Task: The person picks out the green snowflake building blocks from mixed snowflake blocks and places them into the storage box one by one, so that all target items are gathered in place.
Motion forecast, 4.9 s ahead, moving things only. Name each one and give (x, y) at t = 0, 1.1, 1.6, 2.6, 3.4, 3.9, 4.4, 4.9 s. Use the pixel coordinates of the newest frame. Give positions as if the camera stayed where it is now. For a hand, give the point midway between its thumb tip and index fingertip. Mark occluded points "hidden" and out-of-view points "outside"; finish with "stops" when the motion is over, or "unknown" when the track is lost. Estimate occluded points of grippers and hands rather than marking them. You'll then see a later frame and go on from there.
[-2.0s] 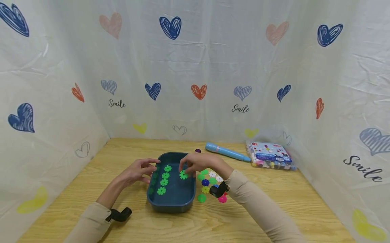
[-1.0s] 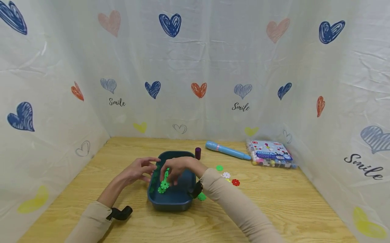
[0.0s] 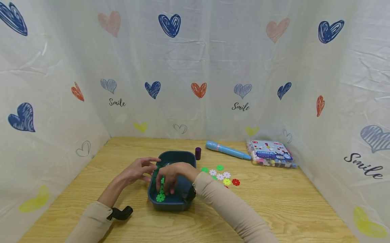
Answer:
green snowflake block: (220, 167) (220, 167) (220, 167) (220, 168) (220, 168) (216, 164) (203, 160) (190, 158)
right hand: (157, 193) (207, 169) (219, 166) (218, 169) (220, 167) (214, 163) (202, 159) (188, 158)

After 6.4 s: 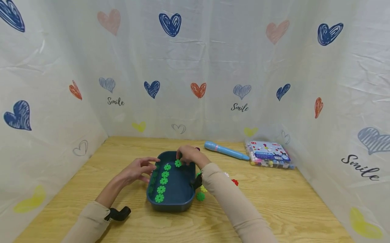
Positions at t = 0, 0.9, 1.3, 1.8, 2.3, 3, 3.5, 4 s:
right hand: (177, 162) (178, 159) (194, 163) (209, 176) (209, 181) (211, 181) (212, 179) (210, 175)

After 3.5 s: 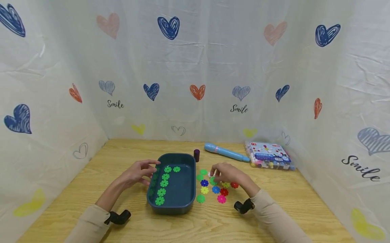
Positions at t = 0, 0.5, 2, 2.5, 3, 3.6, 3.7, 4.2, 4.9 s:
green snowflake block: (213, 181) (211, 177) (181, 169) (177, 170) (176, 174) stops
right hand: (211, 181) (210, 176) (179, 167) (174, 169) (174, 172) (176, 165) (178, 164) (191, 168) (203, 172)

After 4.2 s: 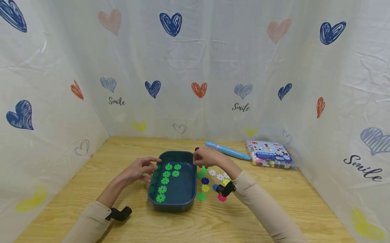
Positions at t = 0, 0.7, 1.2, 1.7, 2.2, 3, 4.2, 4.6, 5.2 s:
green snowflake block: (205, 170) (205, 170) (203, 171) (204, 170) (205, 170) (202, 161) (179, 165) (175, 174) (173, 179)
right hand: (192, 166) (204, 170) (202, 171) (202, 172) (204, 172) (202, 162) (177, 164) (173, 173) (172, 178)

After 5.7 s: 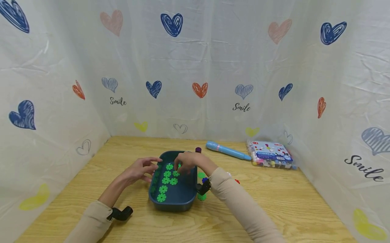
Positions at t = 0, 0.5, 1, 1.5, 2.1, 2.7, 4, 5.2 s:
right hand: (174, 173) (185, 173) (202, 182) (202, 194) (201, 199) (200, 199) (205, 201) (202, 202)

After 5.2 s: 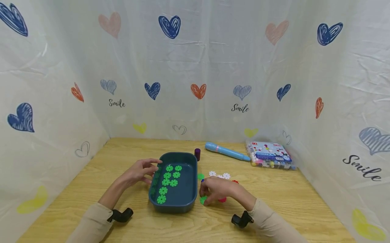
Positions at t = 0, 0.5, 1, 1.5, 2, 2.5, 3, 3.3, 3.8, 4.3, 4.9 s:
green snowflake block: (204, 200) (206, 194) (199, 175) (182, 179) (176, 183) (174, 188) (172, 191) stops
right hand: (201, 203) (204, 195) (198, 177) (179, 178) (173, 182) (172, 186) (172, 184) (177, 173) (201, 170) (202, 173) (198, 175)

